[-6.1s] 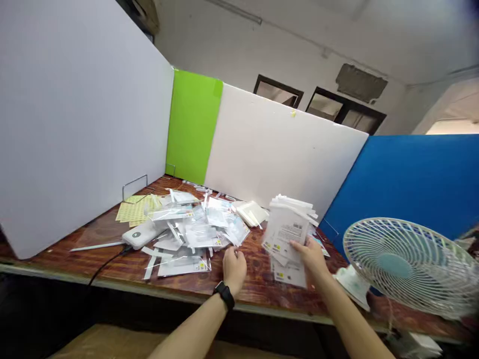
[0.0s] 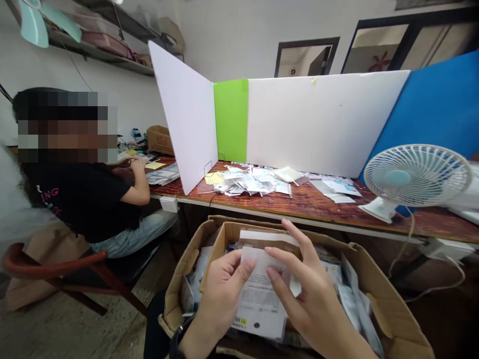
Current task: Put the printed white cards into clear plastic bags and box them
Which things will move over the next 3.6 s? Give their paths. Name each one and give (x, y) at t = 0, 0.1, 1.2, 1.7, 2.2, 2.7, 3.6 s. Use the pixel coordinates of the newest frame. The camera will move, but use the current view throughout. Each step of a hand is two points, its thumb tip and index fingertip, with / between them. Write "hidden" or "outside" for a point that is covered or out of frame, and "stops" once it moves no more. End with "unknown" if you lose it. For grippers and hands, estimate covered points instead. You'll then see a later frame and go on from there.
printed white card in clear bag: (262, 291) (260, 310) (278, 321) (235, 317) outside outside outside
left hand: (256, 258)/(262, 256) (256, 267)/(260, 264) (274, 318)/(282, 288) (229, 271)/(227, 276) (247, 305)/(248, 309) outside outside
right hand: (274, 271)/(265, 255) (277, 294)/(268, 277) (289, 302)/(279, 308) (280, 261)/(284, 273) (280, 318)/(271, 322) outside outside

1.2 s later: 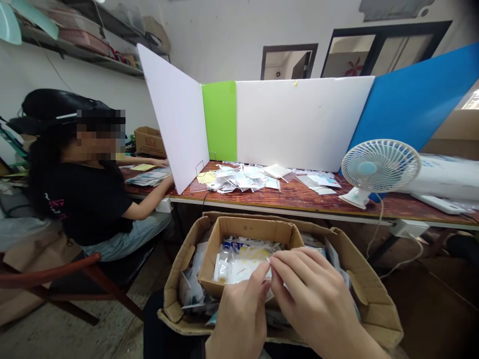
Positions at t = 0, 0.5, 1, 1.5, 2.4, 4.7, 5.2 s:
printed white card in clear bag: (268, 284) (233, 293) (255, 334) outside outside hidden hidden
printed white card in clear bag: hidden hidden hidden hidden hidden (238, 196) (258, 248)
left hand: (265, 284)/(271, 261) (225, 256)/(223, 261) (243, 281)/(244, 285) outside outside/(254, 343) unknown
right hand: (276, 266)/(268, 272) (270, 245)/(275, 255) (271, 287)/(263, 292) outside outside (248, 178)/(245, 181) (282, 225)/(268, 228)

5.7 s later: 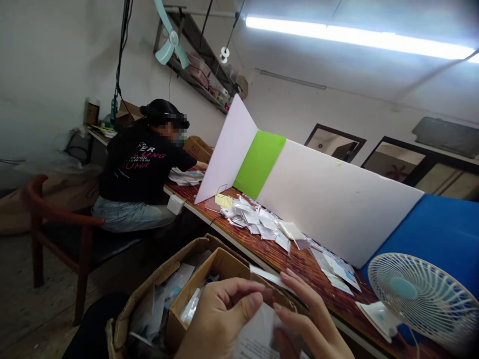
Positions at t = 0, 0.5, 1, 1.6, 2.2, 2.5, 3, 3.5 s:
printed white card in clear bag: (260, 331) (271, 346) (233, 349) (199, 351) outside outside outside outside
white adhesive liner strip: (268, 276) (276, 297) (272, 303) (270, 307) hidden hidden hidden hidden
left hand: (263, 292)/(267, 292) (273, 308)/(284, 316) unknown
right hand: (287, 323)/(274, 314) (290, 322)/(278, 311) (291, 338)/(282, 319) (280, 301)/(275, 301) outside outside outside outside

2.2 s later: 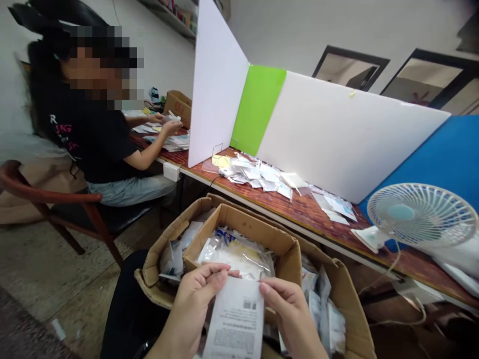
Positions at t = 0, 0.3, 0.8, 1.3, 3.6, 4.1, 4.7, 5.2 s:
printed white card in clear bag: (237, 322) outside outside outside hidden hidden hidden hidden
printed white card in clear bag: hidden hidden hidden hidden hidden hidden (207, 221) (203, 237)
left hand: (228, 269)/(229, 269) (219, 341)/(225, 329) outside outside/(214, 346) unknown
right hand: (258, 287)/(249, 294) (260, 353)/(255, 343) outside outside unknown

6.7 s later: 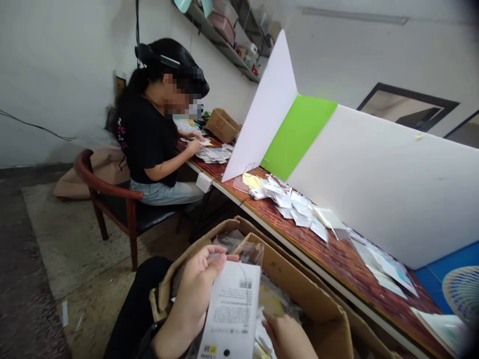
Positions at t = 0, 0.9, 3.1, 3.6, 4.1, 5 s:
printed white card in clear bag: (233, 311) outside hidden hidden hidden hidden
printed white card in clear bag: hidden hidden hidden hidden (285, 244) (343, 326)
left hand: (228, 252)/(222, 252) outside (199, 288)/(207, 272) unknown
right hand: (263, 311)/(263, 319) outside unknown

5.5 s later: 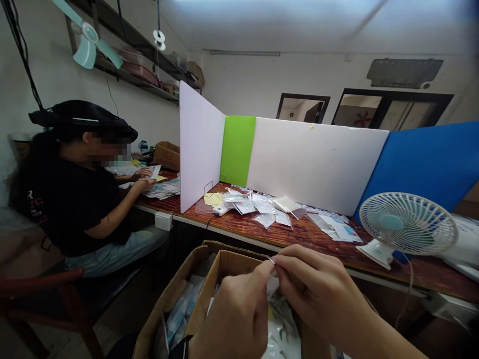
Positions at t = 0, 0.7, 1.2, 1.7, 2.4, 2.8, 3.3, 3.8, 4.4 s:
printed white card in clear bag: (272, 289) (244, 329) (261, 324) (234, 344) outside outside outside outside outside
left hand: (268, 288)/(281, 260) (245, 291)/(250, 276) (258, 308)/(267, 289) (231, 289)/(228, 285) (245, 329)/(243, 340) outside outside outside outside
right hand: (283, 267)/(271, 270) (270, 276)/(264, 274) (274, 287)/(268, 289) (273, 301)/(270, 298) (281, 343)/(267, 335) outside outside outside outside

